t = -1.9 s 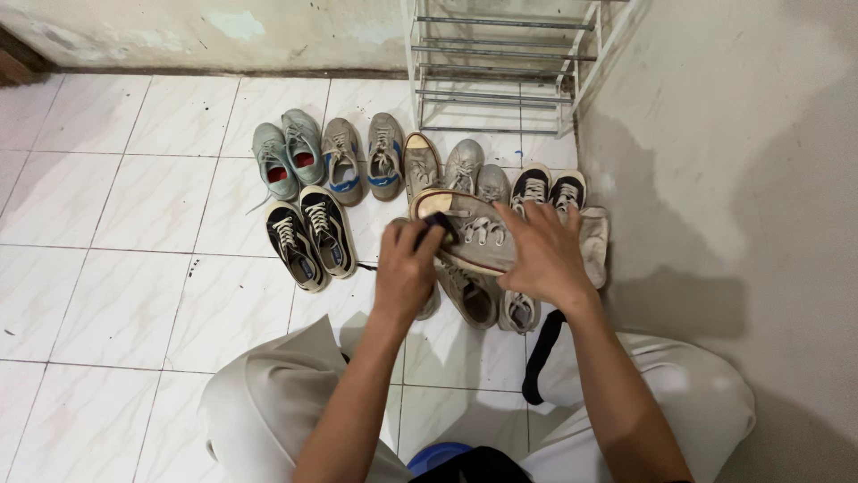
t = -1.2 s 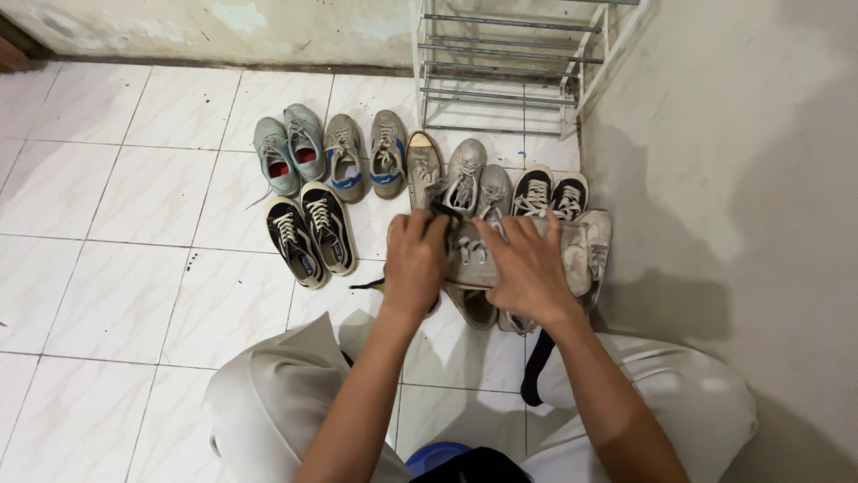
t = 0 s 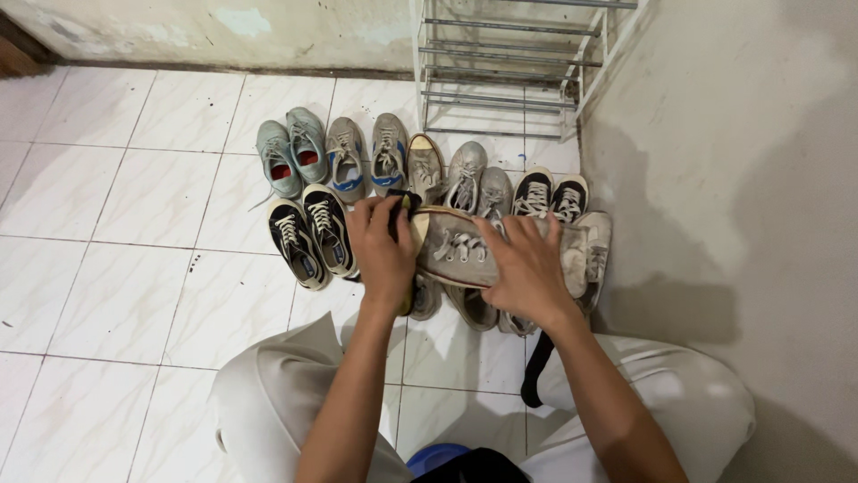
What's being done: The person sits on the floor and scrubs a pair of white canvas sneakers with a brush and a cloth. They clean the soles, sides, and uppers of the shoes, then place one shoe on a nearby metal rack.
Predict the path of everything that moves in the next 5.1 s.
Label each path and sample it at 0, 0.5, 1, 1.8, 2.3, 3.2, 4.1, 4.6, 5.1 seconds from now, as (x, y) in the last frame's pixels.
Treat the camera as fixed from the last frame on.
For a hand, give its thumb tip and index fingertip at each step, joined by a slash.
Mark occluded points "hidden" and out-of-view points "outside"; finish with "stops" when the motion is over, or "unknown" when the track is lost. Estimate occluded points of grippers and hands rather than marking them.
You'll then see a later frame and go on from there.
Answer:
off-white high-top canvas sneaker: (491, 252) (508, 234) (492, 251) (503, 234) (508, 234) (494, 241) (505, 230) stops
black and yellow cloth: (401, 219) (473, 250) (409, 219) (447, 234) (480, 252) (489, 257) (497, 257) (428, 223) (443, 234)
left hand: (403, 215)/(395, 199) (475, 268)/(474, 247) (408, 217)/(403, 200) (447, 247)/(446, 228) (481, 271)/(490, 246) (492, 275)/(499, 255) (487, 281)/(499, 258) (424, 234)/(424, 216) (452, 245)/(451, 225)
right hand: (493, 290)/(480, 218) (508, 276)/(515, 202) (496, 291)/(489, 215) (504, 280)/(512, 203) (510, 278)/(514, 204) (508, 273)/(496, 210) (519, 271)/(512, 197) (505, 285)/(505, 205) (507, 281)/(506, 202)

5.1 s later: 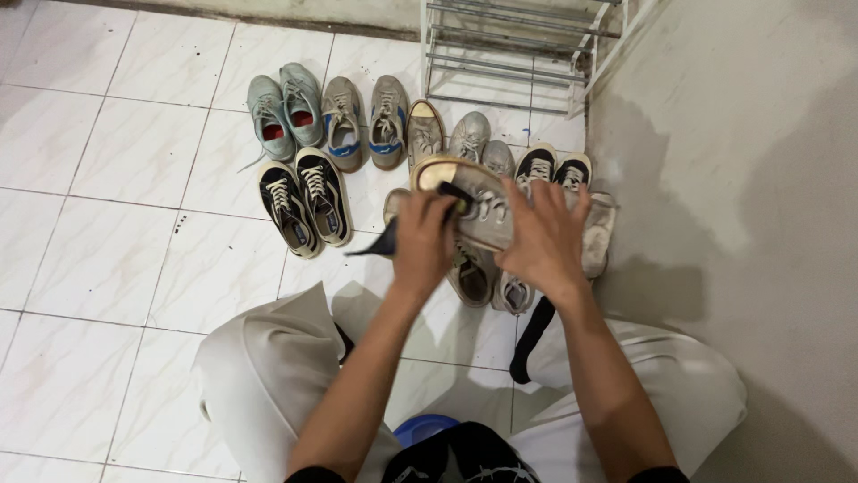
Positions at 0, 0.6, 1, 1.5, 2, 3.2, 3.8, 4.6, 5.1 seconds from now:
off-white high-top canvas sneaker: (501, 212) (509, 208) (501, 214) (502, 213) (493, 218) (509, 212) (485, 235) (492, 222) (490, 227)
black and yellow cloth: (440, 208) (473, 226) (478, 229) (456, 212) (490, 233) (428, 200) (404, 192) (390, 194) (392, 196)
left hand: (449, 220)/(450, 199) (457, 246)/(473, 221) (468, 246)/(481, 223) (448, 233)/(460, 209) (494, 253)/(502, 233) (425, 208)/(425, 194) (416, 201)/(412, 183) (393, 191)/(384, 182) (397, 192)/(389, 179)
right hand: (503, 260)/(508, 178) (509, 254)/(517, 177) (504, 259)/(506, 179) (501, 259)/(509, 178) (507, 253)/(500, 187) (500, 259)/(518, 174) (481, 268)/(474, 197) (486, 265)/(498, 184) (487, 270)/(489, 189)

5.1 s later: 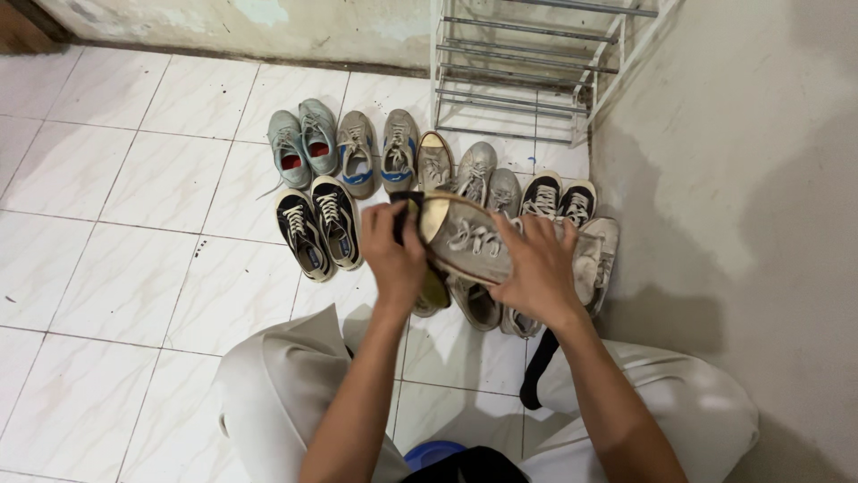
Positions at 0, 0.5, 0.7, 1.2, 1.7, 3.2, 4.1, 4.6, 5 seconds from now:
off-white high-top canvas sneaker: (499, 248) (491, 259) (494, 254) (510, 233) (519, 228) (499, 248) (498, 246) (489, 246) (480, 247)
black and yellow cloth: (406, 219) (426, 251) (427, 213) (450, 231) (466, 233) (405, 215) (398, 241) (400, 220) (388, 207)
left hand: (410, 215)/(403, 203) (456, 243)/(461, 221) (429, 230)/(431, 209) (457, 241)/(449, 228) (465, 251)/(464, 232) (410, 213)/(405, 200) (385, 212)/(382, 208) (433, 219)/(406, 205) (426, 218)/(394, 197)
right hand: (496, 290)/(498, 212) (490, 293)/(481, 232) (499, 291)/(491, 219) (502, 279)/(519, 203) (514, 274)/(532, 198) (499, 286)/(501, 211) (499, 286)/(498, 215) (487, 290)/(484, 210) (511, 234)/(504, 201)

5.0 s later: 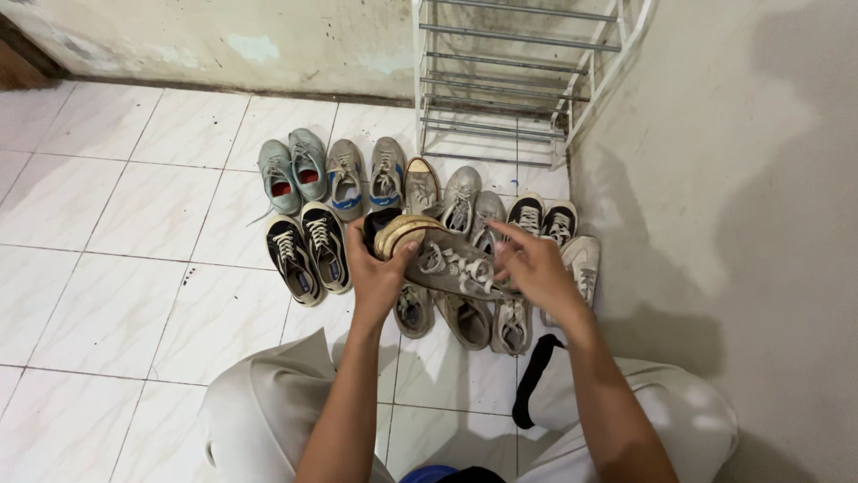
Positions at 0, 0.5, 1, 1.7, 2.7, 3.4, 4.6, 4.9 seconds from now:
off-white high-top canvas sneaker: (466, 266) (472, 263) (494, 243) (499, 245) (490, 245) stops
black and yellow cloth: (377, 229) (371, 226) (346, 205) (429, 199) (409, 197) (453, 203) (419, 218) (410, 196)
left hand: (414, 240)/(383, 220) (409, 236)/(379, 212) (342, 195)/(338, 195) (423, 217)/(426, 181) (409, 213)/(403, 185) (448, 232)/(453, 201) (415, 209)/(410, 190) (410, 208)/(408, 189)
right hand: (495, 252)/(488, 221) (500, 268)/(490, 260) (536, 238)/(526, 214) (520, 236)/(519, 217) (515, 237)/(520, 215) (507, 242)/(514, 223) stops

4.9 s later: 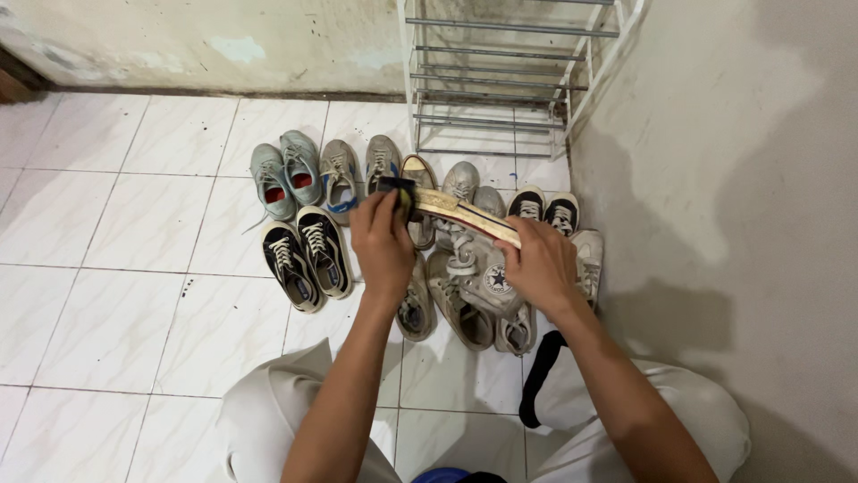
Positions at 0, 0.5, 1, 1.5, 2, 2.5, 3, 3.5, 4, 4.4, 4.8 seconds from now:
black and yellow cloth: (398, 200) (485, 227) (383, 238) (472, 229) (415, 222) (432, 213) (451, 219) (392, 237) (452, 219) (450, 221) (374, 201)
left hand: (399, 213)/(396, 193) (477, 256)/(489, 225) (371, 207)/(364, 186) (471, 249)/(479, 221) (412, 222)/(412, 202) (430, 233)/(438, 203) (447, 247)/(461, 219) (373, 213)/(358, 192) (449, 248)/(459, 222) (442, 249)/(452, 223) (368, 208)/(367, 188)

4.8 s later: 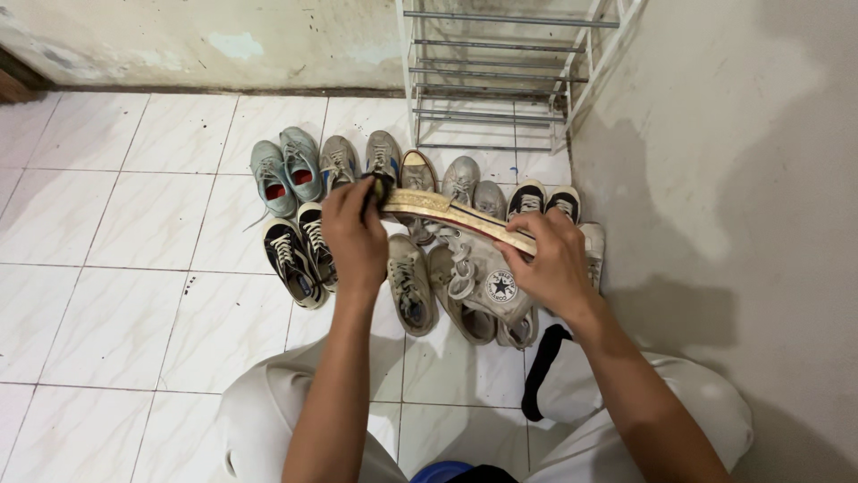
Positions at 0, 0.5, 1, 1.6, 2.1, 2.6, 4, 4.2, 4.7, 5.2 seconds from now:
black and yellow cloth: (377, 192) (488, 232) (403, 214) (469, 229) (394, 209) (439, 221) (459, 230) (488, 238) (407, 229) (417, 220)
left hand: (371, 200)/(370, 179) (484, 254)/(492, 221) (394, 220)/(396, 191) (469, 251)/(476, 218) (390, 221)/(392, 194) (434, 243)/(447, 219) (456, 244)/(468, 221) (479, 259)/(492, 232) (406, 228)/(402, 196) (411, 232)/(409, 200)
right hand: (498, 243)/(512, 226) (498, 252)/(515, 241) (501, 243)/(532, 235) (497, 248)/(528, 246) (510, 237)/(543, 238) (507, 237)/(541, 240) (497, 250)/(523, 250) (503, 253)/(523, 249) (514, 241)/(547, 237) (508, 249)/(500, 227)

